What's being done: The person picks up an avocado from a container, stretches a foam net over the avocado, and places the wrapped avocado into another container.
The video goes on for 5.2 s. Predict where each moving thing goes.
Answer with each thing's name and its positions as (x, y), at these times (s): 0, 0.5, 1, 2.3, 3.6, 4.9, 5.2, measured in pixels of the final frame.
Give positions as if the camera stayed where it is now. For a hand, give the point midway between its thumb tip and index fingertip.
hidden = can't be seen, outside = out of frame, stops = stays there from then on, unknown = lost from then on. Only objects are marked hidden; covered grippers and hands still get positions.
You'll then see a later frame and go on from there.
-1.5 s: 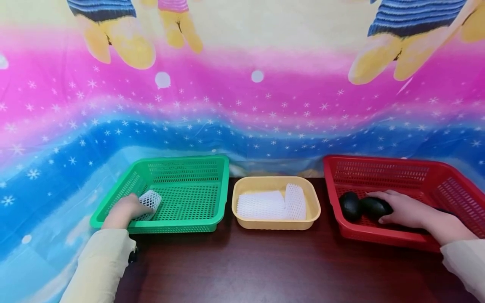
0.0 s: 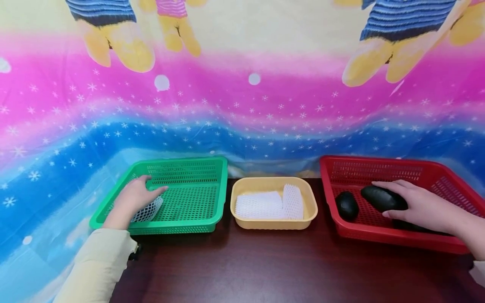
dark green avocado: (383, 199) (375, 207) (352, 220) (308, 253) (298, 263) stops
left hand: (162, 181) (175, 179) (190, 179) (249, 194) (262, 205) stops
right hand: (381, 201) (369, 210) (348, 224) (305, 255) (295, 264) (291, 262) unknown

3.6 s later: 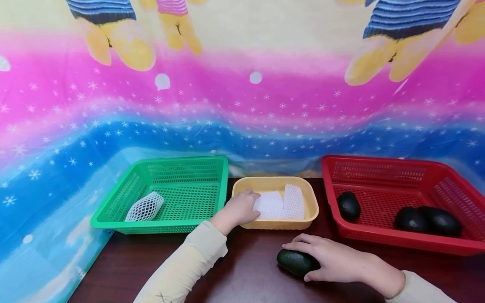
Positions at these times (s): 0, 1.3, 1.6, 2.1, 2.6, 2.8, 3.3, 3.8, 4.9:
white foam net sleeve: (267, 205) (267, 204) (266, 202) (265, 200) (264, 201) (264, 201) (264, 209) (264, 220) (269, 228)
left hand: (263, 205) (262, 203) (262, 203) (261, 201) (260, 202) (260, 203) (257, 211) (256, 225) (266, 233)

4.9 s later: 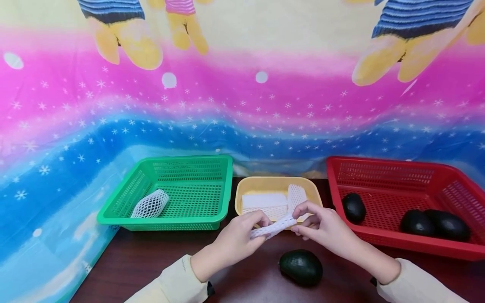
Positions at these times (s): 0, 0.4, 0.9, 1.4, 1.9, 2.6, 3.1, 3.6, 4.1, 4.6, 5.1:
white foam net sleeve: (274, 227) (276, 229) (269, 240) (275, 238) (276, 236) (279, 239) (274, 242) (274, 237) (273, 240) (271, 233) (271, 239)
left hand: (270, 233) (279, 235) (275, 228) (268, 225) (262, 222) (277, 235) (276, 243) (265, 236) (270, 237) (259, 224) (267, 232)
right hand: (296, 226) (287, 233) (289, 244) (296, 243) (302, 245) (299, 247) (296, 244) (302, 249) (296, 245) (300, 246) (295, 239)

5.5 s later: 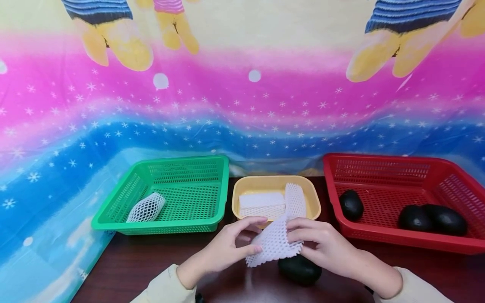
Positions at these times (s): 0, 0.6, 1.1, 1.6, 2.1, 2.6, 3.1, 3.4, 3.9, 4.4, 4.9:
white foam net sleeve: (274, 242) (269, 242) (267, 237) (265, 236) (267, 242) (264, 237) (252, 230) (251, 235) (249, 236) (249, 239) (251, 242)
left hand: (268, 235) (271, 241) (257, 232) (257, 233) (273, 247) (270, 242) (257, 235) (254, 239) (253, 241) (253, 245) (254, 248)
right hand: (292, 246) (286, 250) (295, 252) (294, 250) (290, 254) (290, 248) (293, 239) (301, 250) (307, 268) (302, 269) (302, 269)

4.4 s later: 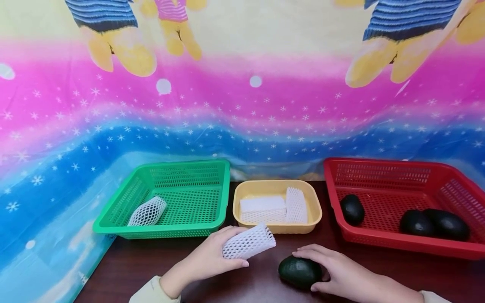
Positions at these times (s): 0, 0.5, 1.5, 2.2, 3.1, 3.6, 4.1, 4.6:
dark green avocado: (300, 272) (301, 272) (303, 242) (296, 243) (290, 245) (284, 246) (282, 247) (275, 250)
white foam net sleeve: (249, 242) (252, 245) (254, 248) (258, 247) (266, 245) (265, 245) (268, 246) (269, 249)
left hand: (253, 248) (255, 252) (256, 255) (262, 252) (269, 246) (270, 245) (273, 246) (275, 249)
right hand: (303, 273) (303, 272) (308, 246) (300, 248) (294, 247) (294, 248) (297, 252) (292, 255)

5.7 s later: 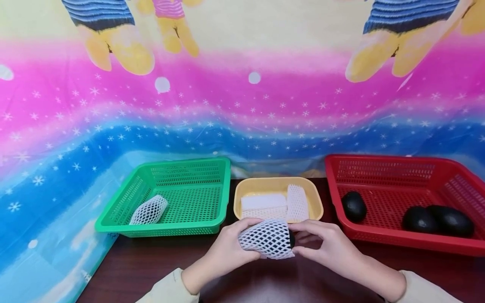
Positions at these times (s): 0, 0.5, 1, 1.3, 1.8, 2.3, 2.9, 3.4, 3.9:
dark green avocado: (270, 239) (269, 246) (270, 248) (271, 248) (271, 246) (269, 240) (261, 231) (238, 223) (208, 209)
white foam net sleeve: (267, 239) (271, 246) (273, 248) (274, 248) (274, 245) (273, 240) (265, 231) (241, 222) (211, 208)
left hand: (268, 240) (274, 247) (276, 249) (276, 250) (276, 249) (276, 242) (269, 231) (245, 221) (215, 208)
right hand: (292, 241) (295, 247) (294, 248) (293, 249) (294, 245) (300, 240) (318, 234) (340, 230) (380, 212)

